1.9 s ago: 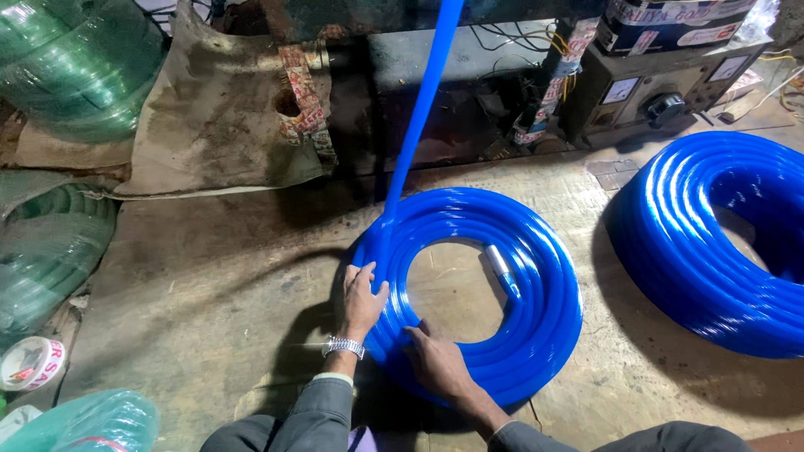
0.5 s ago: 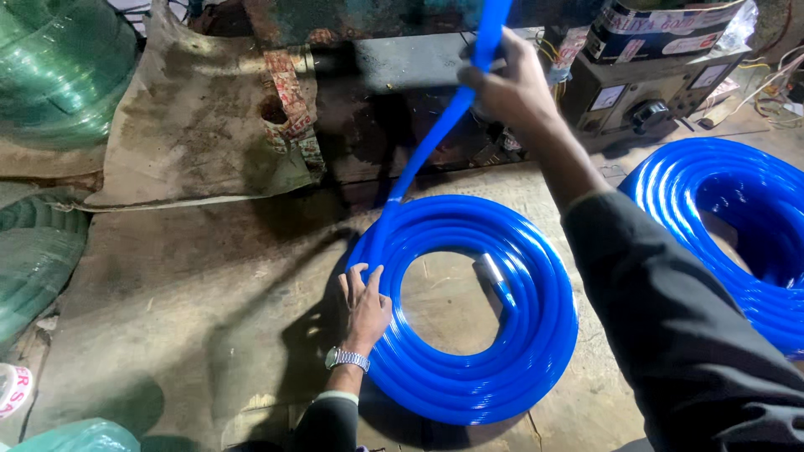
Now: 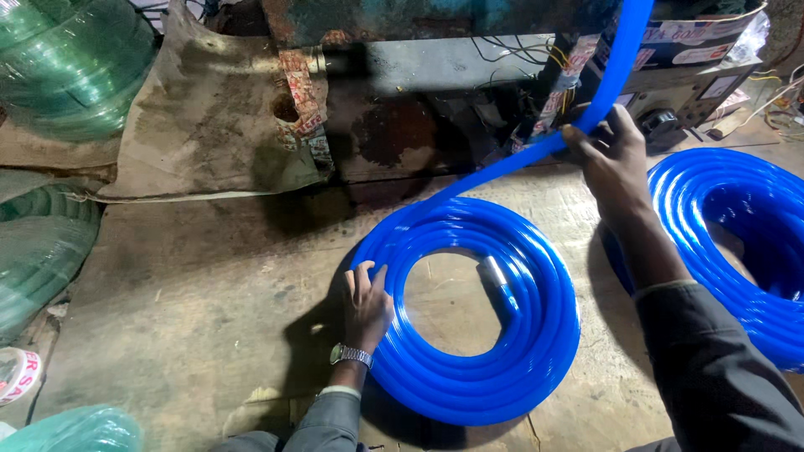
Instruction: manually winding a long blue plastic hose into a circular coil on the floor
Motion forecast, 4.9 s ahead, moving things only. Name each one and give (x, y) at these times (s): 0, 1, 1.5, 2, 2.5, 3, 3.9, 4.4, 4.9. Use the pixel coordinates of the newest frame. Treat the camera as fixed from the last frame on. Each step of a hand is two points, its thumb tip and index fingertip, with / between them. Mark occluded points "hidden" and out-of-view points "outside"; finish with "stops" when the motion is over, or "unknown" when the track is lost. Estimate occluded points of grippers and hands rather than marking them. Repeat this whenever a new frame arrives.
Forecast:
long blue plastic hose: (417, 229) (427, 229) (425, 229) (424, 229) (425, 228) (425, 230) (438, 227) (437, 225) (444, 228)
left hand: (379, 295)/(385, 270) (382, 297)/(384, 270) (380, 296)/(384, 271) (382, 303)/(385, 273) (384, 305)/(385, 274) (368, 303)/(375, 277) (393, 327)/(387, 299) (387, 321)/(383, 296) (411, 305)/(405, 281)
right hand: (555, 128)/(573, 110) (544, 187)/(563, 174) (536, 203)/(556, 191) (548, 206)/(567, 203) (530, 220)/(553, 219) (534, 228)/(555, 224) (576, 256)/(583, 239) (565, 281)/(571, 266) (556, 287)/(565, 274)

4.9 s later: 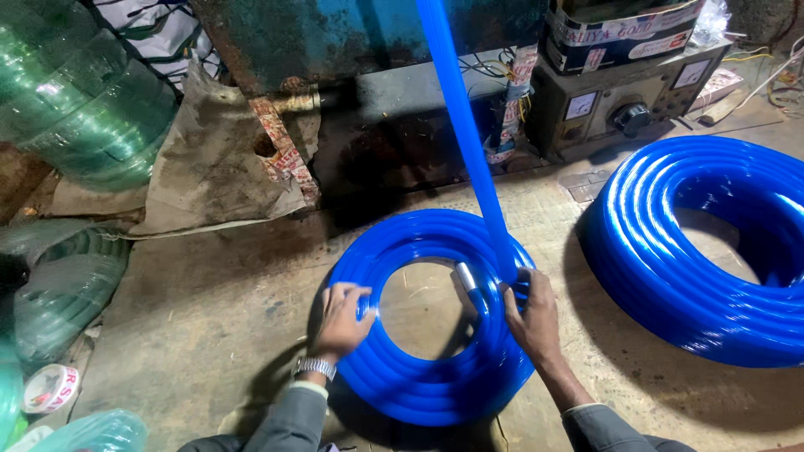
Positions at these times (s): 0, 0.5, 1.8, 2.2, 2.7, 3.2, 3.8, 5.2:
long blue plastic hose: (397, 239) (405, 239) (404, 239) (395, 238) (386, 238) stops
left hand: (374, 312)/(370, 291) (423, 114)/(399, 88) (379, 243)/(386, 230) (370, 260)/(366, 256) (384, 292)/(410, 293) (376, 294)/(409, 299) (347, 299)/(376, 304) (357, 305)/(380, 311)
right hand: (503, 287)/(514, 274) (489, 303)/(500, 287) (503, 285)/(506, 291) (497, 294)/(505, 284) (501, 288)/(517, 272) (498, 292)/(516, 277) (496, 296)/(512, 282) (449, 368)/(442, 357)

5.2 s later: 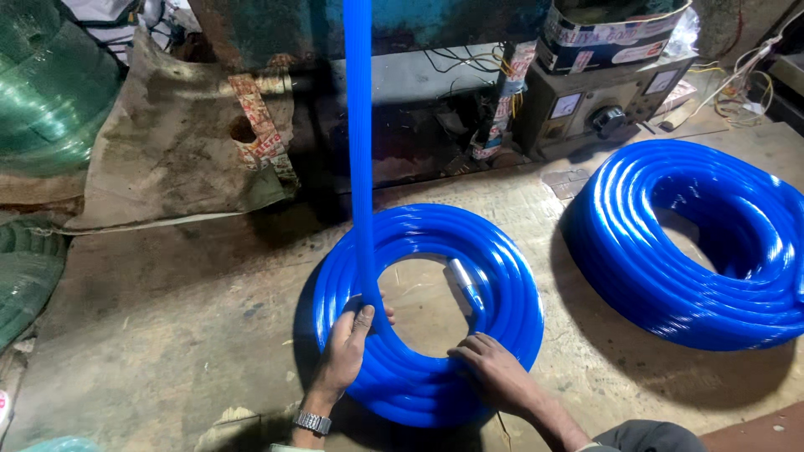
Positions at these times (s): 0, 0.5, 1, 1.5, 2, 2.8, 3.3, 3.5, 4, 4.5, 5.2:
left hand: (369, 305)/(390, 310) (363, 304)/(382, 309) (352, 277)/(325, 298) (339, 283)/(344, 292) (348, 285)/(357, 291) (354, 288)/(343, 279) (361, 298)/(346, 278) (362, 298)/(346, 278) (363, 301)/(350, 275) (361, 305)/(351, 280) (357, 306)/(361, 287)
right hand: (457, 366)/(449, 355) (461, 369)/(452, 358) (460, 371)/(455, 361) (464, 379)/(456, 365) (460, 381)/(454, 368) (432, 380)/(428, 358) (434, 385)/(425, 371) (451, 375)/(457, 373) (437, 389)/(433, 367) (433, 388)/(428, 373) (378, 360)/(375, 345)

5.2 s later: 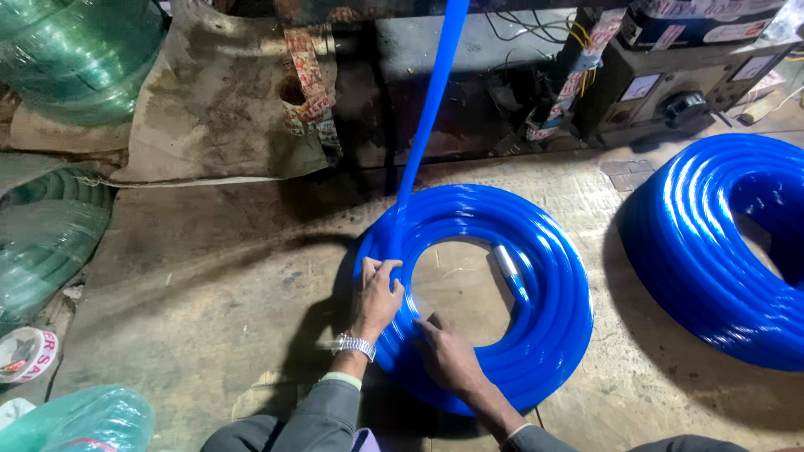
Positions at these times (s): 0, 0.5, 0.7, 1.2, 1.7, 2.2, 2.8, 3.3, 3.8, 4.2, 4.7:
left hand: (396, 282)/(401, 263) (400, 277)/(398, 264) (400, 279)/(398, 264) (398, 278)/(400, 261) (401, 273)/(400, 261) (401, 279)/(403, 262) (397, 280)/(401, 264) (396, 277)/(402, 264) (388, 266)/(397, 254) (410, 300)/(407, 273) (408, 302)/(406, 270)
right hand: (415, 339)/(412, 323) (456, 184)/(455, 164) (449, 52)/outside (464, 84)/(463, 58) (583, 114)/(596, 92) (584, 164)/(593, 144) (565, 189)/(586, 171) (554, 204)/(578, 191) (560, 211)/(584, 205) (562, 220)/(589, 217) (561, 236)/(586, 233)

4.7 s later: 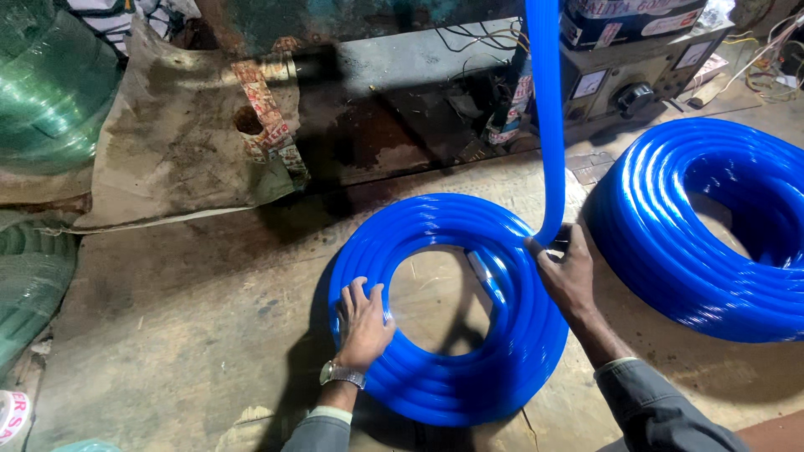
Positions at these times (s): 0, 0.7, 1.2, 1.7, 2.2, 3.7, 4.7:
long blue plastic hose: (406, 226) (412, 227) (429, 223) (464, 222) (449, 226) (417, 223) (405, 223)
left hand: (386, 319)/(381, 288) (385, 310)/(390, 294) (466, 180)/(448, 149) (528, 145)/(501, 130) (418, 235)/(453, 236) (388, 275)/(395, 272) (381, 275)/(402, 288)
right hand: (525, 238)/(550, 232) (549, 268)/(558, 246) (539, 285)/(551, 270) (527, 291)/(534, 272) (532, 288)/(538, 262) (515, 284)/(522, 271) (505, 295)/(521, 277)

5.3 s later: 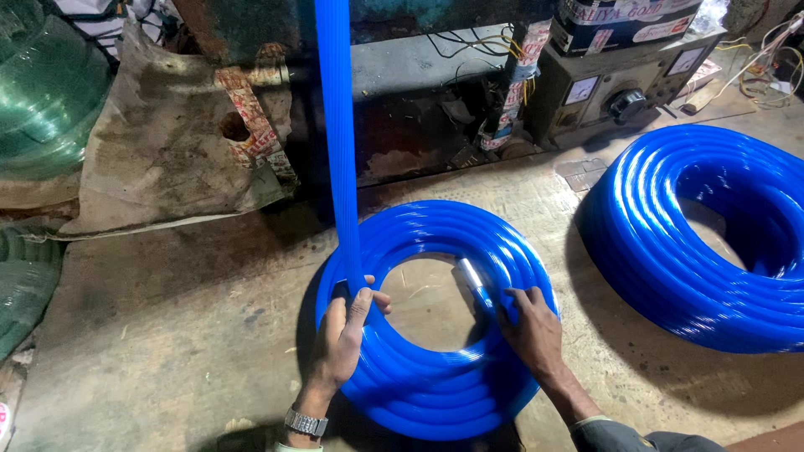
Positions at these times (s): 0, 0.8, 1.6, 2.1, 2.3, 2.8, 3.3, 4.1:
left hand: (365, 288)/(390, 304) (366, 296)/(378, 300) (372, 296)/(353, 285) (365, 296)/(347, 279) (369, 297)/(353, 280) (372, 298)/(354, 280) (376, 303)/(353, 277) (375, 308)/(366, 278)
right hand: (497, 310)/(506, 289) (461, 373)/(446, 350) (468, 370)/(462, 366) (470, 372)/(466, 369) (469, 377)/(462, 367) (441, 394)/(436, 363) (444, 394)/(431, 363) (428, 396)/(428, 363)

